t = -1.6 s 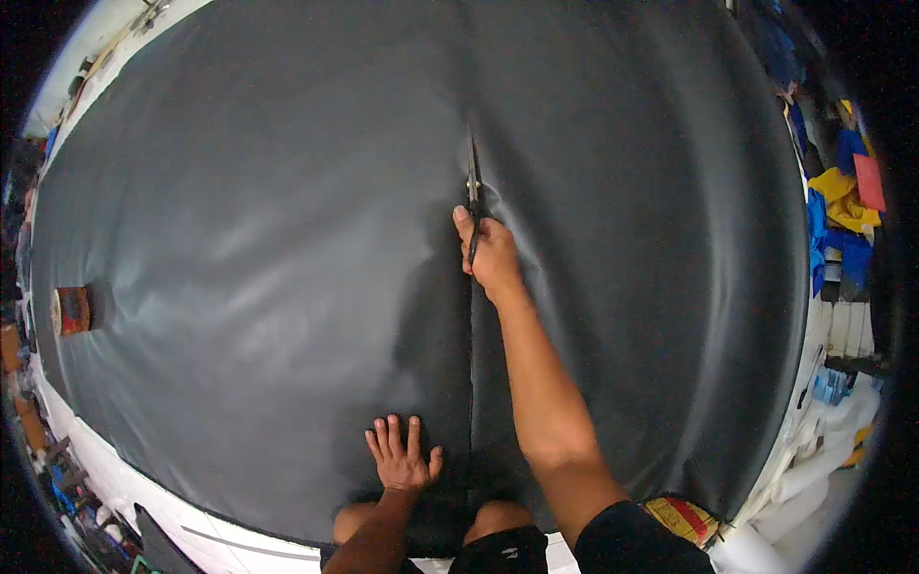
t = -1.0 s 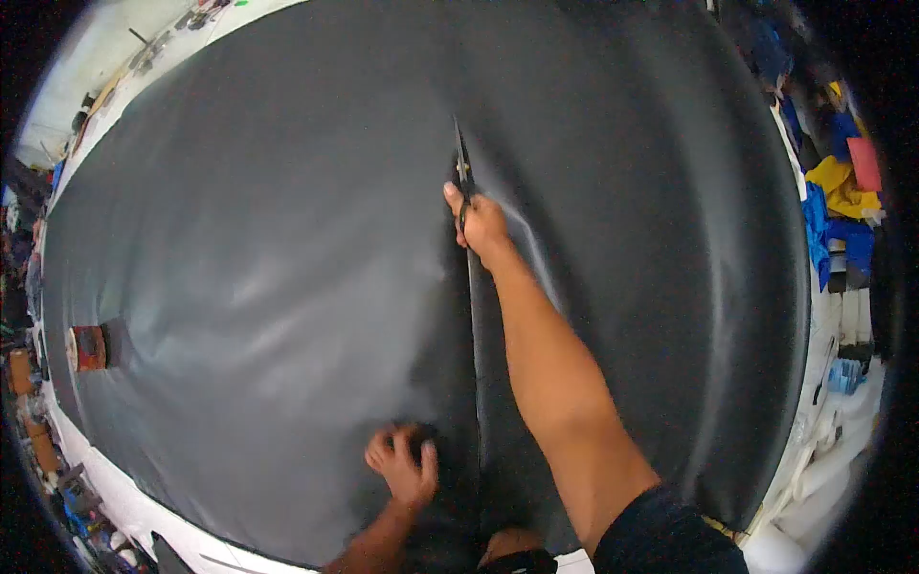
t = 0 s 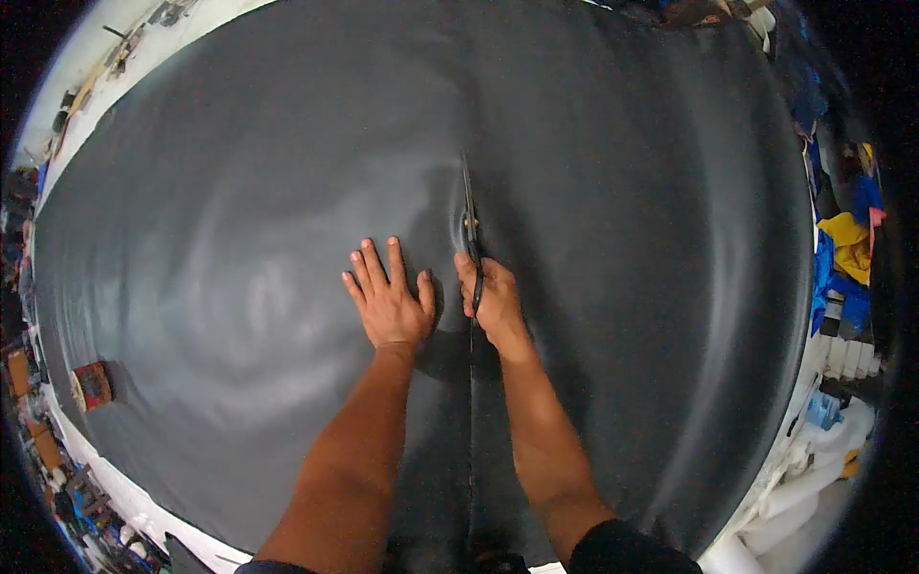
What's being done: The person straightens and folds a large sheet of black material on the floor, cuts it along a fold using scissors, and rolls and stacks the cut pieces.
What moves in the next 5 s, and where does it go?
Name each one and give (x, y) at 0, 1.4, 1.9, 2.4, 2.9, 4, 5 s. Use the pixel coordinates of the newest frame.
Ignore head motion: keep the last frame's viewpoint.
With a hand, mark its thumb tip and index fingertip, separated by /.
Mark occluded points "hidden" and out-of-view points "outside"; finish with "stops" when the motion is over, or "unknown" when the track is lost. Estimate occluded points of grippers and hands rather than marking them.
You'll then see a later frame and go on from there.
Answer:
black scissors: (471, 232) (459, 77) (456, 26) outside (623, 417) outside hidden
right hand: (461, 253)/(466, 286) (444, 87)/(451, 123) (442, 34)/(451, 64) outside/(438, 12) (590, 419)/(612, 419) outside outside

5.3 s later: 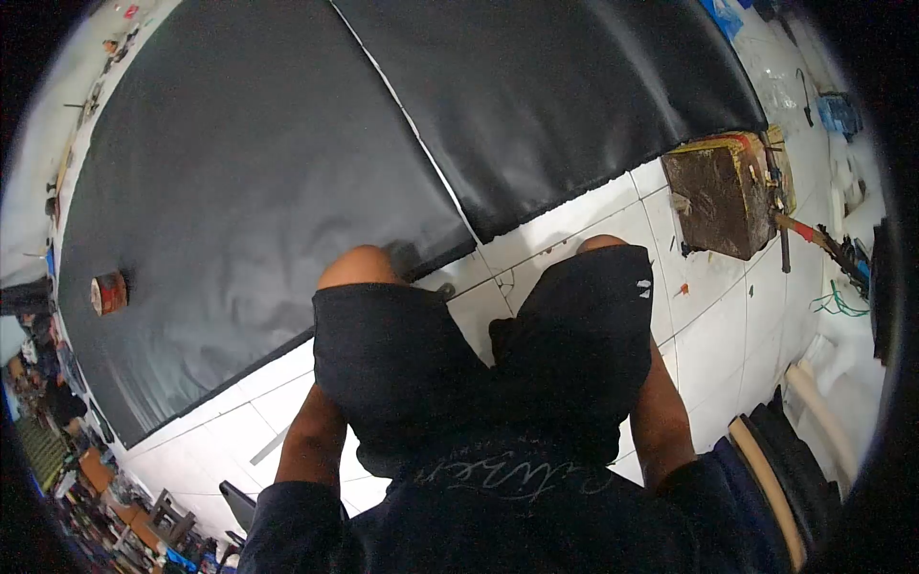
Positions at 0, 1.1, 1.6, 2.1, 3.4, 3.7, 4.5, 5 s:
black sheet material on a roll: (553, 86) outside hidden hidden hidden hidden hidden (20, 237)
left hand: (382, 303)/(366, 291) (328, 268)/(328, 254) unknown
right hand: (581, 284)/(594, 268) (673, 66)/(658, 81) unknown

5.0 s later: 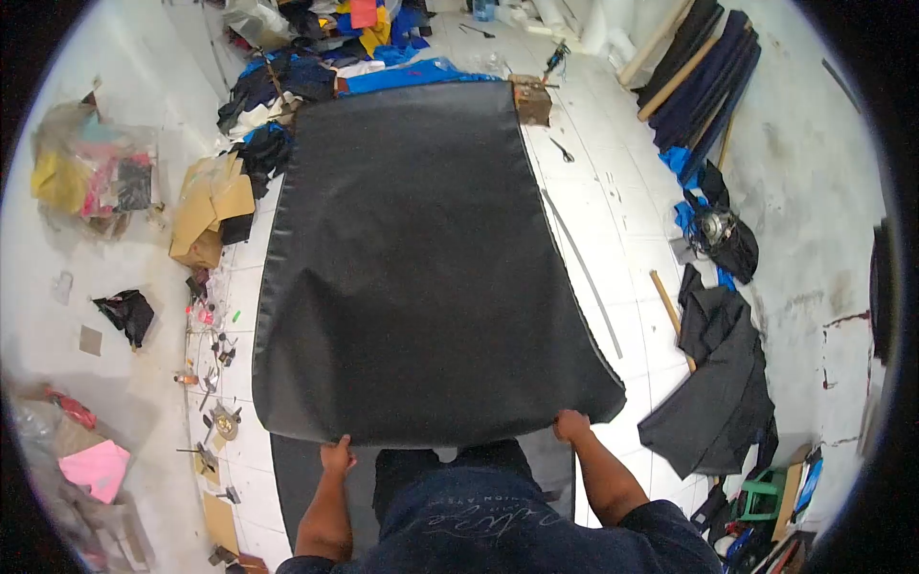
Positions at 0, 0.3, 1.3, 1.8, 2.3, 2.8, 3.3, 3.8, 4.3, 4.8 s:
black sheet material on a roll: (419, 265) (439, 286) (413, 342) (429, 351) (426, 310) (402, 321) (399, 325) (430, 347) (450, 327) (469, 335)
red concrete-filled can weight: (447, 422) (447, 422) (447, 422) (447, 422) (447, 422) (444, 423) (446, 421) (450, 462) stops
left hand: (344, 437)/(339, 438) (361, 494)/(358, 493) (346, 573)/outside (349, 439)/(349, 442) (360, 416)/(365, 418) (371, 415)/(376, 416) (372, 416)/(380, 418) (377, 420)/(379, 419) (363, 416)/(363, 414) (359, 420)/(360, 421)
right hand: (555, 422)/(557, 419) (544, 416)/(547, 415) outside (505, 412)/(506, 404) (476, 425)/(487, 411) (440, 429)/(444, 416) (441, 428)/(445, 418) (445, 467)/(448, 457) (482, 416)/(490, 417) (554, 404)/(552, 410)

